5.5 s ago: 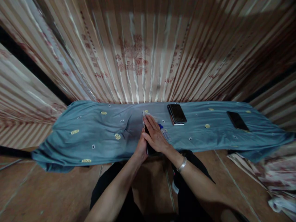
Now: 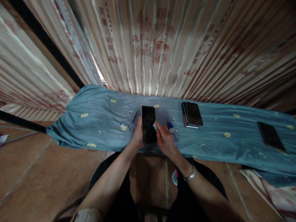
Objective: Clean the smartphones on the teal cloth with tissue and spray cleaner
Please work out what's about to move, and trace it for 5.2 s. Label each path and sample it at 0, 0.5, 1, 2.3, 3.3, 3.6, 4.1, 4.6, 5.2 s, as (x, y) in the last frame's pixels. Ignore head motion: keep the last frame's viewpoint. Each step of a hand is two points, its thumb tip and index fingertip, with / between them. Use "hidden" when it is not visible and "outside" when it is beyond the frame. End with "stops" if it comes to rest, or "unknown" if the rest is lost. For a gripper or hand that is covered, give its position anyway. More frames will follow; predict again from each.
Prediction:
black smartphone with light edges: (149, 125) (140, 120) (142, 121) (152, 127) (155, 130) (154, 130) (156, 133) (155, 132) (151, 127)
white tissue: (155, 125) (149, 136) (152, 131) (150, 124) (159, 118) (158, 120) (158, 117) (155, 120) (150, 128)
left hand: (142, 115)/(153, 117) (130, 114)/(144, 112) (132, 115)/(148, 113) (146, 120)/(158, 121) (149, 122)/(158, 121) (148, 121)/(158, 120) (153, 124)/(162, 123) (149, 122)/(157, 119) (141, 119)/(157, 121)
right hand: (158, 130)/(152, 121) (154, 140)/(146, 128) (155, 134)/(147, 130) (152, 135)/(146, 122) (162, 126)/(157, 114) (160, 128)/(154, 116) (161, 126)/(154, 115) (157, 131)/(148, 120) (152, 140)/(141, 129)

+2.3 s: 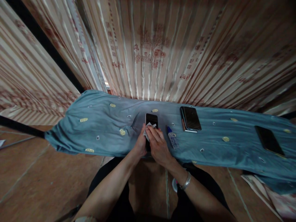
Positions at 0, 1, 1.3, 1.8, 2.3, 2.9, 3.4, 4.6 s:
black smartphone with light edges: (151, 132) (154, 135) (153, 134) (155, 137) (153, 137) (150, 131) (146, 128) (142, 127)
white tissue: (149, 129) (158, 122) (157, 124) (157, 121) (153, 125) (149, 132) (145, 138) (149, 138)
left hand: (145, 125)/(157, 125) (148, 127)/(157, 125) (146, 126)/(157, 124) (151, 129)/(160, 127) (148, 127)/(156, 123) (140, 124)/(156, 125) (134, 121)/(151, 121) (134, 118)/(146, 120)
right hand: (151, 139)/(144, 127) (160, 130)/(155, 119) (159, 133)/(153, 120) (160, 131)/(153, 119) (156, 135)/(147, 124) (151, 145)/(140, 134) (148, 152)/(137, 141) (153, 150)/(144, 138)

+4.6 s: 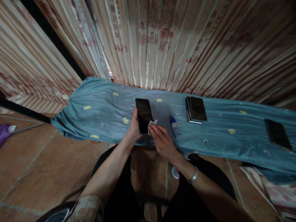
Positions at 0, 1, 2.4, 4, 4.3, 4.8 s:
black smartphone with light edges: (145, 116) (156, 125) (156, 127) (155, 125) (158, 128) (159, 128)
white tissue: (152, 126) (162, 116) (158, 115) (155, 120) (159, 112) (159, 110)
left hand: (137, 106)/(149, 109) (151, 116)/(163, 116) (152, 118)/(163, 117) (148, 116)/(159, 116) (154, 119)/(159, 115) (156, 119)/(160, 117)
right hand: (156, 138)/(147, 126) (164, 125)/(158, 113) (159, 127)/(150, 116) (157, 132)/(149, 120) (161, 122)/(154, 111) (160, 120)/(154, 108)

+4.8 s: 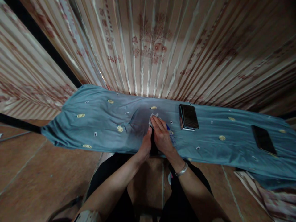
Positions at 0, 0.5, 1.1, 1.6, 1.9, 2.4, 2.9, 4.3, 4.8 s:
black smartphone with light edges: (154, 136) (154, 137) (151, 135) (145, 129) (142, 126) (141, 126) (142, 130) (140, 130) (146, 135)
white tissue: (153, 119) (157, 120) (156, 123) (150, 134) (149, 138) (147, 140) (139, 144) (137, 140) (144, 126)
right hand: (154, 128)/(148, 117) (160, 128)/(154, 117) (159, 130)/(154, 119) (154, 142)/(147, 130) (153, 146)/(146, 135) (151, 144)/(142, 139) (143, 149)/(134, 145) (140, 146)/(131, 139) (144, 134)/(137, 126)

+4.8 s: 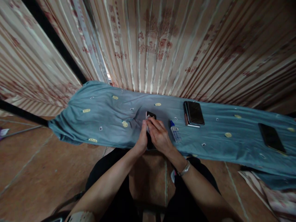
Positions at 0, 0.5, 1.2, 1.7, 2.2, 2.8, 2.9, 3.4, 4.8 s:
black smartphone with light edges: (151, 130) (154, 132) (154, 131) (154, 131) (152, 128) (146, 123) (145, 123) (144, 121) (153, 128)
white tissue: (149, 120) (152, 118) (159, 117) (158, 117) (156, 121) (152, 131) (152, 132) (153, 133) (151, 130)
left hand: (145, 122)/(150, 118) (155, 125)/(159, 122) (152, 124)/(158, 124) (151, 120)/(156, 119) (147, 120)/(153, 117) (140, 115)/(149, 115) (139, 114)/(148, 114) (136, 114)/(148, 113) (145, 121)/(158, 119)
right hand: (150, 128)/(142, 121) (155, 122)/(149, 113) (160, 118)/(155, 112) (160, 119)/(156, 113) (157, 124)/(154, 116) (155, 134)/(149, 126) (154, 137)/(149, 127) (156, 138)/(150, 132) (153, 135)/(145, 128)

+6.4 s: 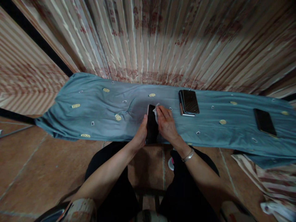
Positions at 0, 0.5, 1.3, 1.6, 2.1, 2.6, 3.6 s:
black smartphone with light edges: (152, 125) (152, 124) (147, 119) (144, 117) (140, 114) (139, 114) (146, 118)
white tissue: (156, 111) (156, 112) (151, 117) (148, 120) (147, 125) (145, 125) (143, 120)
left hand: (147, 115)/(157, 113) (145, 114)/(156, 112) (139, 111)/(149, 109) (136, 109)/(148, 108) (131, 108)/(144, 106) (130, 108)/(144, 106) (136, 110)/(149, 109)
right hand: (159, 117)/(154, 106) (160, 117)/(154, 108) (154, 124)/(148, 116) (152, 128)/(145, 119) (150, 133)/(143, 124) (148, 132)/(141, 125) (145, 128)/(138, 120)

